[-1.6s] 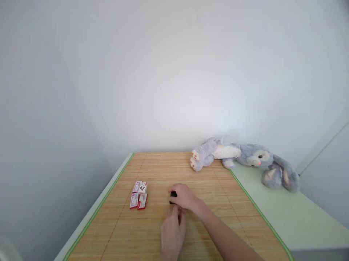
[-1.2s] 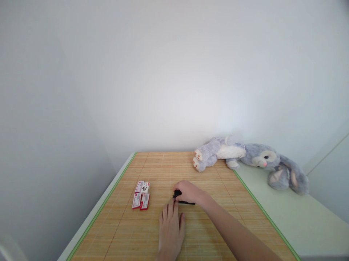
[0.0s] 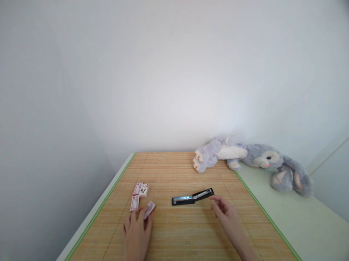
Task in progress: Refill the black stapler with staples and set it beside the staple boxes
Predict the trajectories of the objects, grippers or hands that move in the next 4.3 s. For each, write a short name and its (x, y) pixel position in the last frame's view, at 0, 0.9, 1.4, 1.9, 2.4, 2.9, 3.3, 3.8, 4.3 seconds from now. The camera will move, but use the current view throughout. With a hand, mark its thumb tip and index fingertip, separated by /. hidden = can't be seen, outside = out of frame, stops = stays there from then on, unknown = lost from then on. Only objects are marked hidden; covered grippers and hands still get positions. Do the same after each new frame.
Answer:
black stapler: (189, 199) (189, 199) (189, 199) (189, 199) (189, 199) (189, 198) (191, 207) stops
red and white staple box: (149, 210) (195, 218) (193, 217) (185, 218) (194, 217) (193, 219) stops
left hand: (147, 216)/(148, 206) (181, 225)/(181, 211) (187, 225)/(187, 214) (187, 226)/(187, 216) (186, 229)/(187, 214) (178, 207)/(176, 200) (184, 215)/(183, 207) stops
right hand: (213, 203)/(211, 199) (201, 213)/(203, 222) (199, 212)/(200, 214) (188, 218)/(188, 218) (202, 220)/(198, 210) (194, 223)/(191, 219) (188, 207)/(186, 207) (186, 210)/(184, 208) (193, 209)/(191, 206)

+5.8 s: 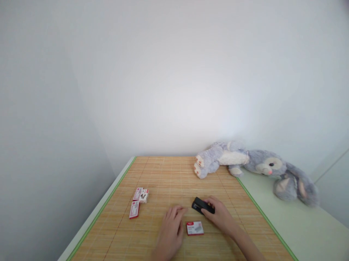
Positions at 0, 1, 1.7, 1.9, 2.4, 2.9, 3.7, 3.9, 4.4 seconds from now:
black stapler: (203, 207) (191, 210) stops
red and white staple box: (195, 228) (184, 217) (184, 219) (184, 219) (184, 219) (184, 219) (184, 219) (184, 219) hidden
red and white staple box: (134, 210) (134, 210) (137, 215) (142, 224) (182, 214) (184, 216) (184, 216) (184, 216) hidden
red and white staple box: (137, 194) (137, 194) (137, 194) (137, 194) (137, 194) (137, 194) (134, 200) (174, 212) (184, 215)
left hand: (181, 224)/(189, 210) (184, 230)/(184, 204) (140, 221)/(141, 205) (143, 232)/(147, 214) (188, 219)/(183, 205) (186, 231)/(188, 206) (140, 204)/(132, 194) (170, 222)/(172, 202) (187, 230)/(186, 205)
right hand: (205, 210)/(203, 207) (191, 211)/(190, 211) (197, 211)/(193, 208) stops

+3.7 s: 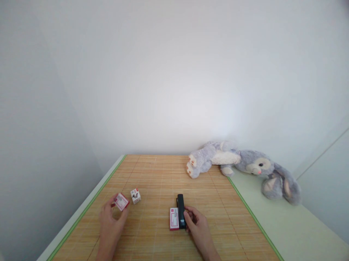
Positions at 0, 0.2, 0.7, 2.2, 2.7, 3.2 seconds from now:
black stapler: (181, 211) (181, 211) (181, 211) (181, 211) (192, 209) (224, 204)
red and white staple box: (121, 202) (164, 213) (174, 216) (174, 216) (185, 211) (218, 207)
small white box with a picture: (135, 196) (135, 196) (135, 196) (172, 200) (183, 200) (214, 196)
left hand: (128, 206)/(119, 195) (160, 224)/(162, 203) (176, 232)/(177, 205) (168, 197)/(169, 193) (188, 214)/(178, 199) (216, 207)/(206, 190)
right hand: (186, 212)/(183, 209) (186, 212)/(183, 209) (185, 211)/(182, 208) (180, 230)/(183, 207) (195, 229)/(192, 208) (225, 221)/(223, 202)

